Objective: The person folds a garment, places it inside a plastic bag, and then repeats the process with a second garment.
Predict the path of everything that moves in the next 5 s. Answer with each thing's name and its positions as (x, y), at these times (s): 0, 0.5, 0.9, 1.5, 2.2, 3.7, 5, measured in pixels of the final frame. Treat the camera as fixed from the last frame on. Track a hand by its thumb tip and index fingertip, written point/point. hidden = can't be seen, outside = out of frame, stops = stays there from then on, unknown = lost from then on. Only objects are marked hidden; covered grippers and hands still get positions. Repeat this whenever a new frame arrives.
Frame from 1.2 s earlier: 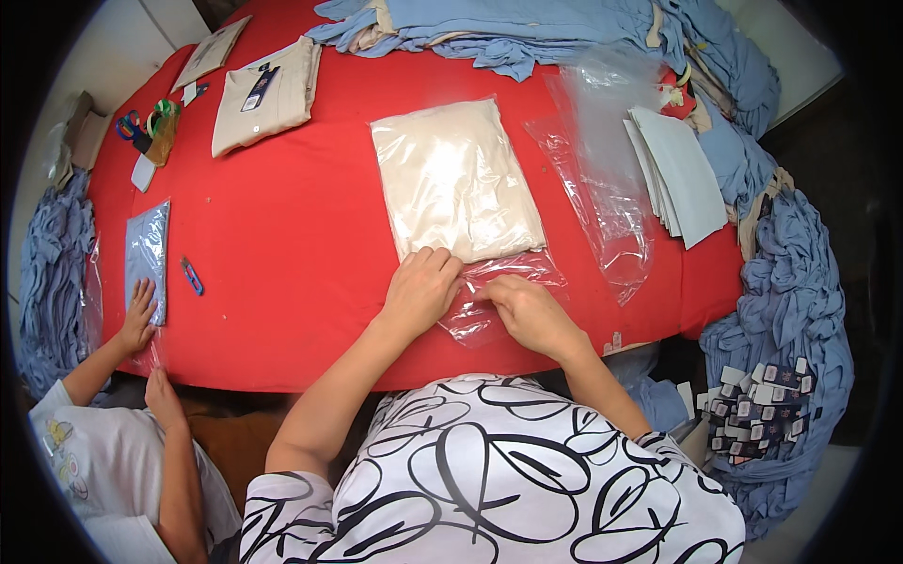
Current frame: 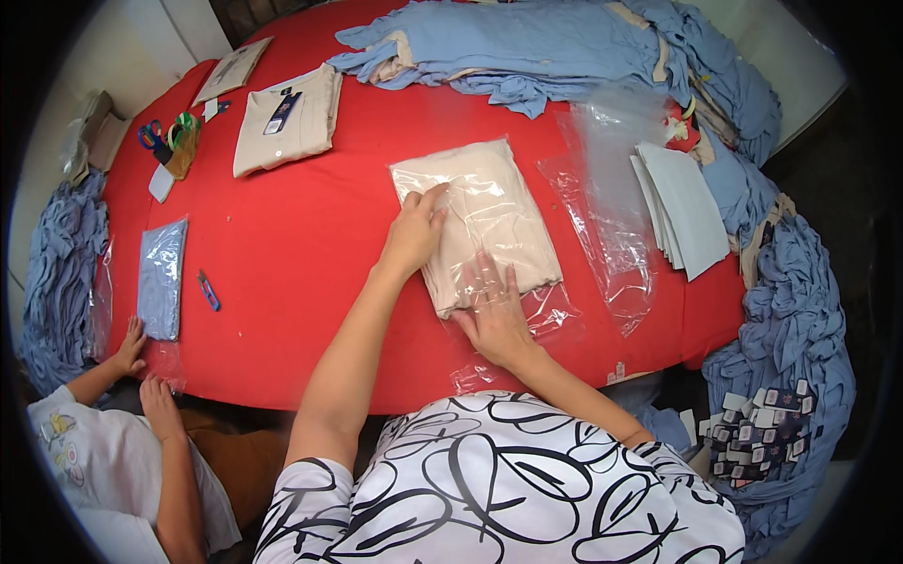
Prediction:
cream shirt in clear plastic bag: (476, 226) (476, 225) (476, 223) (475, 224) (475, 224) (474, 224) (467, 208)
left hand: (444, 210)/(448, 189) (448, 216)/(458, 200) (444, 211)/(453, 197) (441, 211)/(453, 201) (440, 213)/(452, 203) (464, 236)/(452, 208) (493, 297)/(514, 278)
right hand: (452, 314)/(462, 265) (454, 305)/(458, 260) (450, 287)/(468, 240) (456, 274)/(469, 230) (457, 275)/(472, 232) (470, 300)/(478, 264) (443, 186)/(448, 148)

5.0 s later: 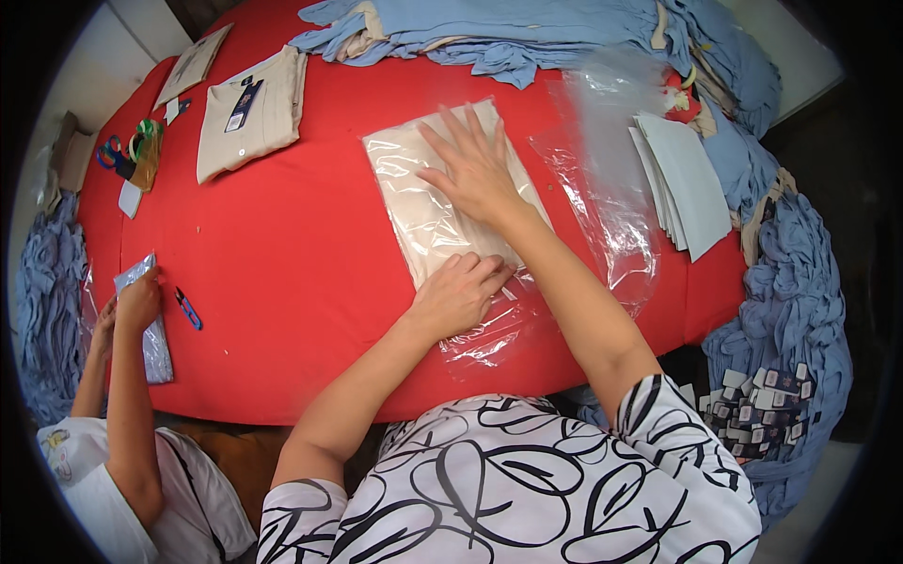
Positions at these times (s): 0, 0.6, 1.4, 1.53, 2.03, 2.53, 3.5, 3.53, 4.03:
cream shirt in clear plastic bag: (454, 197) (458, 198) (465, 193) (465, 191) (457, 196) (455, 200) (461, 196) (459, 195) (460, 232)
left hand: (488, 293)/(510, 270) (496, 299)/(515, 275) (512, 265)/(508, 244) (494, 240)/(495, 224) (404, 243)/(403, 251) (392, 248)/(377, 257) (459, 154)/(461, 127) (451, 155)/(451, 125) (443, 319)/(440, 278)
right hand: (425, 175)/(428, 130) (479, 169)/(494, 131) (566, 222)/(558, 219) (550, 194)/(542, 195) (539, 188)/(537, 195) (528, 179)/(544, 176) (422, 229)/(453, 161) (428, 224)/(460, 157) (511, 232)/(522, 199)

